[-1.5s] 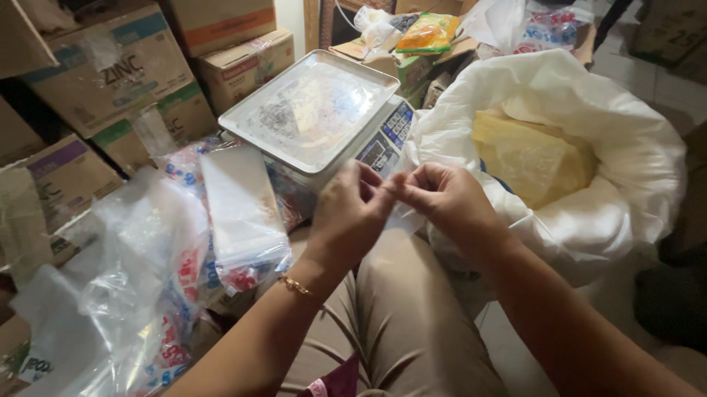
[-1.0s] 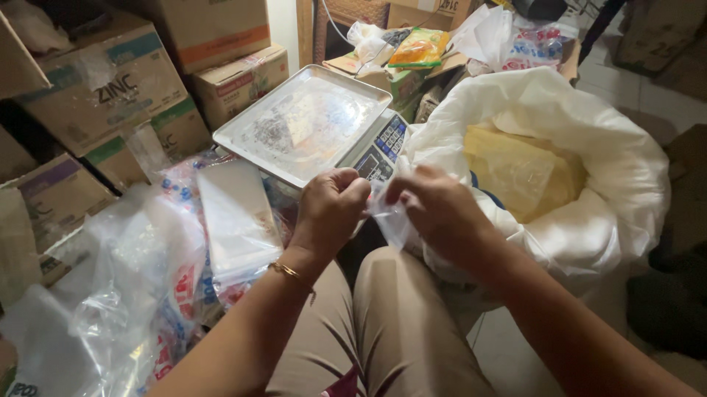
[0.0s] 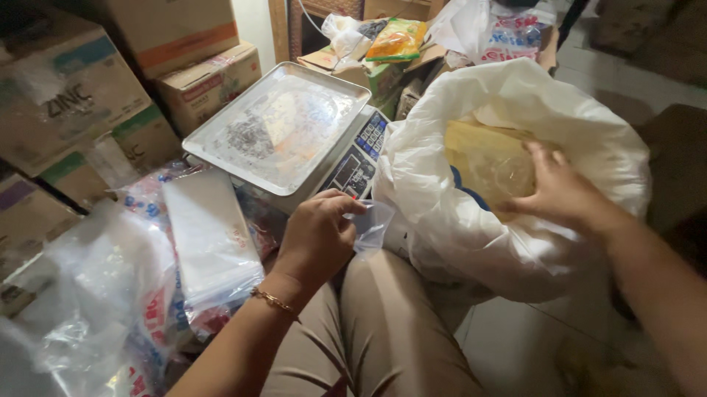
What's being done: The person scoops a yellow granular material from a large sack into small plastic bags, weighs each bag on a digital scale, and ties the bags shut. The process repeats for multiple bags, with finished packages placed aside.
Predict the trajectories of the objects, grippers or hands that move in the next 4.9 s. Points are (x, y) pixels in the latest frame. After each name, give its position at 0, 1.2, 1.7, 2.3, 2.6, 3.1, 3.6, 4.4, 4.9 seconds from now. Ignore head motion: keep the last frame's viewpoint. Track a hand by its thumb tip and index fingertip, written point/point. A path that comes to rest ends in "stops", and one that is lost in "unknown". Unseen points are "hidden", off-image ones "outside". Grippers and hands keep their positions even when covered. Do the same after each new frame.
small clear plastic bag: (372, 226) (385, 213) (380, 201) (475, 72) (483, 152) (489, 157) (466, 155) (460, 141) (477, 143)
clear plastic scoop: (506, 174) (504, 160) (499, 166) (522, 149) (562, 127) (574, 144) (567, 106) (522, 148) (520, 166)
left hand: (349, 219)/(363, 210) (361, 204)/(373, 201) (357, 191)/(371, 187) (435, 51)/(458, 36) (469, 120)/(478, 123) (491, 132)/(496, 135) (484, 116)/(477, 117) (450, 105)/(457, 113) (510, 90)/(505, 89)
right hand: (502, 210)/(534, 139) (511, 185)/(533, 142) (501, 178)/(516, 141) (538, 169)/(527, 166) (599, 156)/(588, 128) (605, 163)/(626, 121) (598, 106)/(630, 46) (540, 164)/(573, 108) (506, 128)/(511, 136)

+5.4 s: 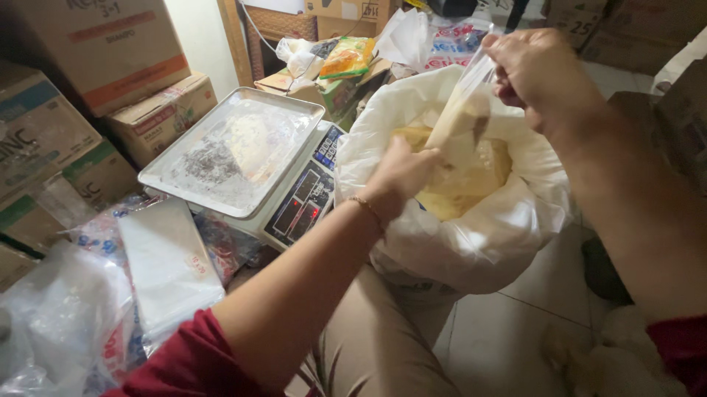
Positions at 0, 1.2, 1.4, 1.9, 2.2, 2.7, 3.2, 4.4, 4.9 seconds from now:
small clear plastic bag: (455, 116) (423, 100) (369, 101) (223, 140) (214, 154) (224, 161) (236, 165) (225, 170) (225, 170)
blue plastic spoon: (402, 182) (402, 182) (402, 182) hidden hidden hidden hidden (406, 171) (427, 145)
left hand: (436, 154)/(419, 154) (464, 144)/(388, 80) (395, 143)/(352, 93) (226, 179)/(203, 144) (208, 183)/(195, 150) (206, 181)/(204, 149) (211, 179)/(206, 141) (288, 286)/(286, 247) (281, 281)/(274, 245)
right hand: (487, 38)/(485, 60) (441, 13)/(446, 37) outside/(402, 30) (233, 85)/(239, 110) (237, 113)/(242, 137) (251, 150)/(256, 156) (295, 140)/(297, 130) (423, 181)/(428, 186) (461, 165)/(452, 169)

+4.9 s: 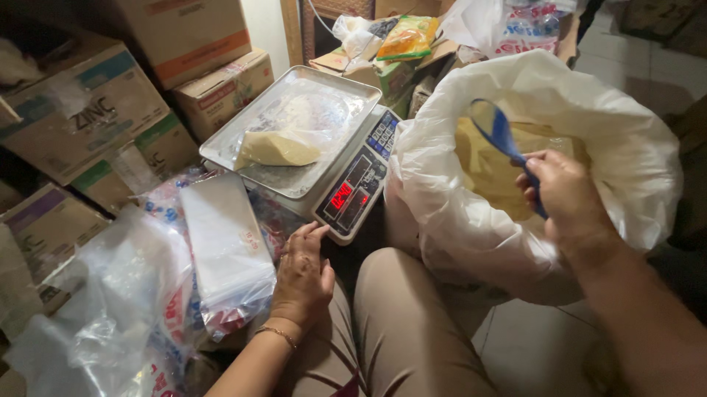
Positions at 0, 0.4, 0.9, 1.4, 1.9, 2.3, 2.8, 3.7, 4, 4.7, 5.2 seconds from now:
blue plastic spoon: (503, 135) (462, 77) (353, 150) (329, 146) (313, 133) (344, 133) (381, 115) (404, 107) (343, 137) (340, 150) (389, 112)
right hand: (532, 160)/(521, 164) (512, 105)/(496, 104) (375, 171)/(372, 158) (361, 148)/(359, 144) (341, 128)/(350, 133) (374, 129)/(373, 129) (428, 129)/(417, 125) (460, 107)/(448, 112) (371, 131)/(375, 138) (368, 164)/(356, 164) (433, 142)/(419, 136)

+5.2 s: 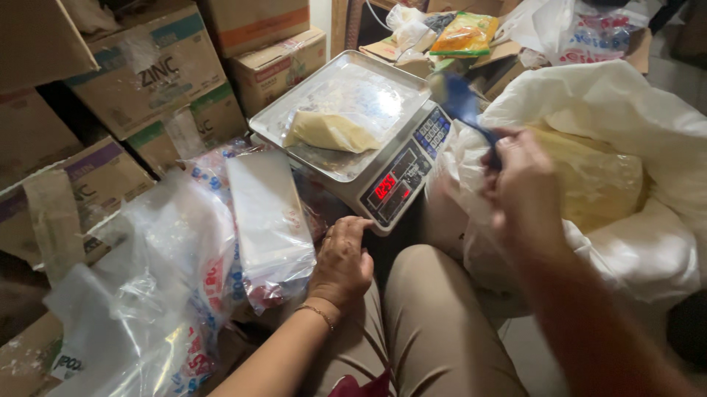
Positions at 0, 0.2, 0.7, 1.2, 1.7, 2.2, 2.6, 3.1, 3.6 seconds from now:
small clear plastic bag: (331, 131) (331, 131) (331, 131) (331, 131) (331, 131) (330, 127) (361, 114) (336, 217) (332, 254)
blue plastic spoon: (464, 107) (561, 106) (574, 134) (537, 178) stops
left hand: (363, 253)/(368, 220) (363, 252)/(367, 221) (363, 253)/(367, 222) (363, 252)/(367, 221) (335, 216)/(335, 190) (301, 200)/(288, 187) (318, 194)/(301, 163) (365, 255)/(340, 201) (355, 286)/(328, 248)
right hand: (505, 143)/(489, 135) (612, 135)/(588, 140) (586, 172)/(596, 166) (559, 136)/(568, 123) (384, 137)/(383, 135) (368, 116)/(365, 116) (360, 40)/(358, 55) (348, 194)/(344, 195) (350, 238)/(343, 236)

